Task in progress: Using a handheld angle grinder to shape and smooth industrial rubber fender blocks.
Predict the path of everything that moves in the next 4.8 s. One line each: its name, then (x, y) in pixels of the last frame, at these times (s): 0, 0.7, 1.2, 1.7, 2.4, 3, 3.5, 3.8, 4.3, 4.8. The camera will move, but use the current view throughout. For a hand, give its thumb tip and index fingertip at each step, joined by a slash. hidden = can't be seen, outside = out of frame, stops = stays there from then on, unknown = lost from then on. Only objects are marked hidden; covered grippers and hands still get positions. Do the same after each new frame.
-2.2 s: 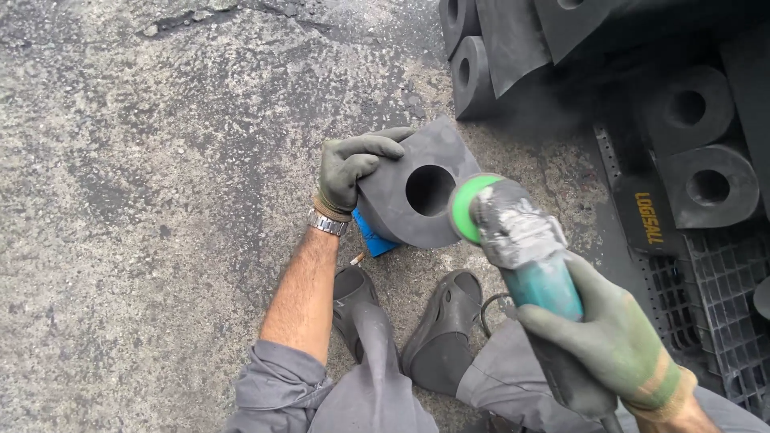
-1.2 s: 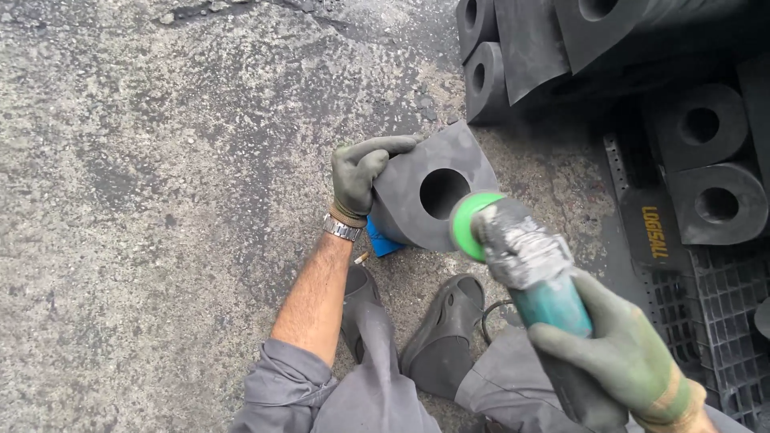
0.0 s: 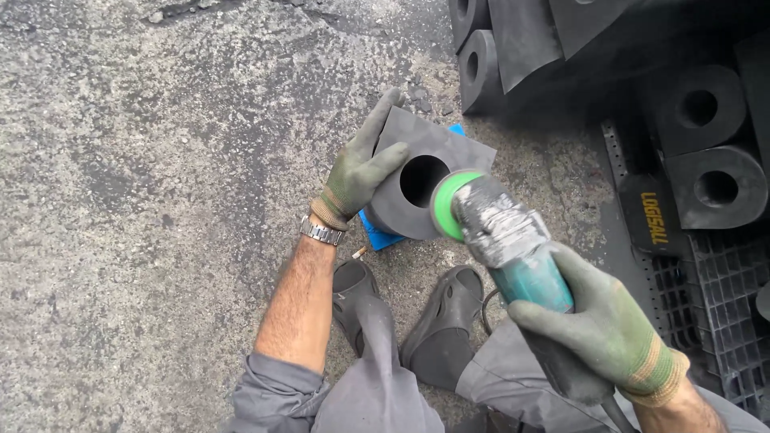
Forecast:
teal angle grinder with green disc: (527, 275) (536, 269) (526, 292) (522, 301) (540, 284) (517, 292) (508, 288) (563, 265) (513, 281) (500, 286)
left hand: (403, 152)/(392, 91) (402, 151)/(394, 90) (397, 151)/(391, 91) (396, 150)/(389, 91) (395, 150)/(387, 88) (395, 150)/(390, 89) (394, 149)/(388, 89) (394, 148)/(388, 89) (385, 136)/(390, 91) (386, 137)/(391, 91)
right hand: (517, 310)/(527, 261) (520, 302)/(535, 260) (519, 325)/(531, 267) (523, 334)/(534, 271) (528, 321)/(540, 271) (507, 324)/(518, 263) (503, 323)/(509, 264) (547, 300)/(558, 258) (524, 318)/(536, 263) (489, 326)/(502, 272)

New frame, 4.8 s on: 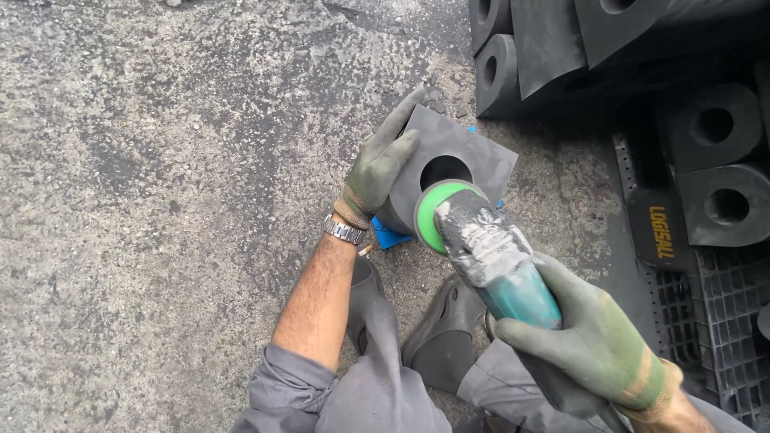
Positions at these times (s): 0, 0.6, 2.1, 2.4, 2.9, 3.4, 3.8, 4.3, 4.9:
teal angle grinder with green disc: (515, 290) (589, 274) (531, 293) (567, 274) (609, 256) (563, 278) (583, 260) (747, 239) (550, 285)
black D-shaped rubber fender block: (445, 178) (450, 181) (446, 170) (442, 168) (445, 171) (439, 172) (438, 170) (459, 162) (466, 144)
left hand: (411, 137)/(417, 92) (427, 177)/(403, 110) (426, 139)/(432, 104) (425, 140)/(433, 107) (423, 142)/(429, 108) (422, 139)/(429, 105) (415, 133)/(427, 105) (490, 218)/(456, 171) (428, 173)/(382, 167)
right hand: (503, 329)/(516, 277) (570, 297)/(588, 262) (522, 321)/(535, 265) (551, 306)/(563, 264) (589, 281)/(601, 254) (544, 304)/(559, 258) (570, 293)/(585, 256) (722, 261)/(716, 233) (548, 285)/(535, 278)

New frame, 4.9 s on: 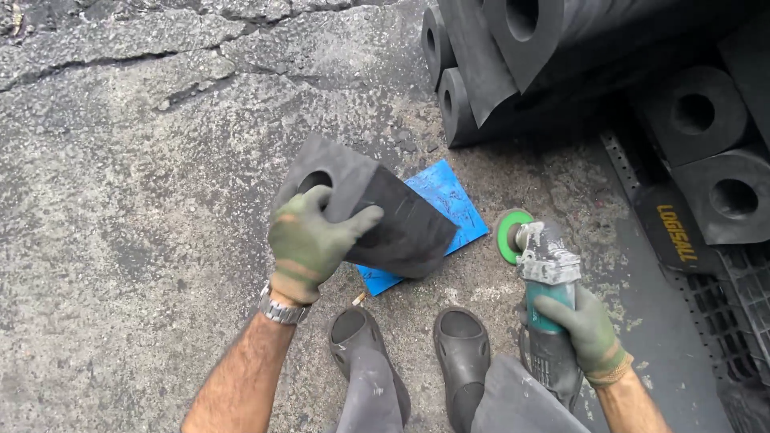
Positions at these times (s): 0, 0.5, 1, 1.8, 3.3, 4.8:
teal angle grinder with green disc: (549, 296) (526, 293) (396, 300) (350, 295) (369, 299) (461, 259)
black D-shaped rubber fender block: (367, 210) (408, 239) (419, 237) stops
left hand: (382, 218)/(340, 220) (342, 256)/(349, 247) (369, 335)/(366, 326) (361, 362)/(384, 353) (383, 356)/(401, 353) (462, 315)/(469, 325)
right hand: (543, 298)/(535, 290) (510, 309)/(518, 283) (385, 326)/(398, 283) (338, 320)/(356, 279) (360, 318)/(373, 283) (450, 269)/(460, 253)

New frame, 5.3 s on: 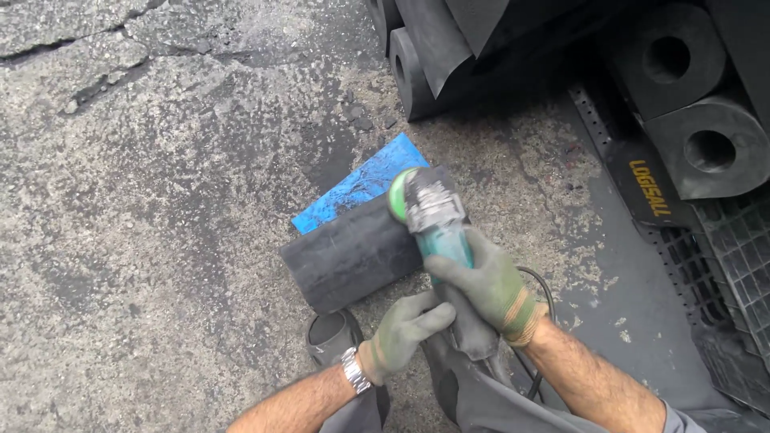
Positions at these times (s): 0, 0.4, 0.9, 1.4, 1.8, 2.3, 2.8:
teal angle grinder with green disc: (445, 247) (451, 238) (493, 236) (428, 246) (428, 254) (445, 253) (609, 270)
left hand: (447, 306)/(461, 304) (451, 304)/(461, 303) (480, 298)/(481, 309) (434, 309)/(447, 308) (436, 318)/(446, 321) (441, 327)/(445, 327) (575, 368)/(537, 320)
right hand: (432, 261)/(444, 241) (438, 256)/(452, 240) (482, 246)/(487, 240) (417, 264)/(431, 241) (418, 273)/(432, 242) (436, 268)/(449, 246) (627, 297)/(572, 253)

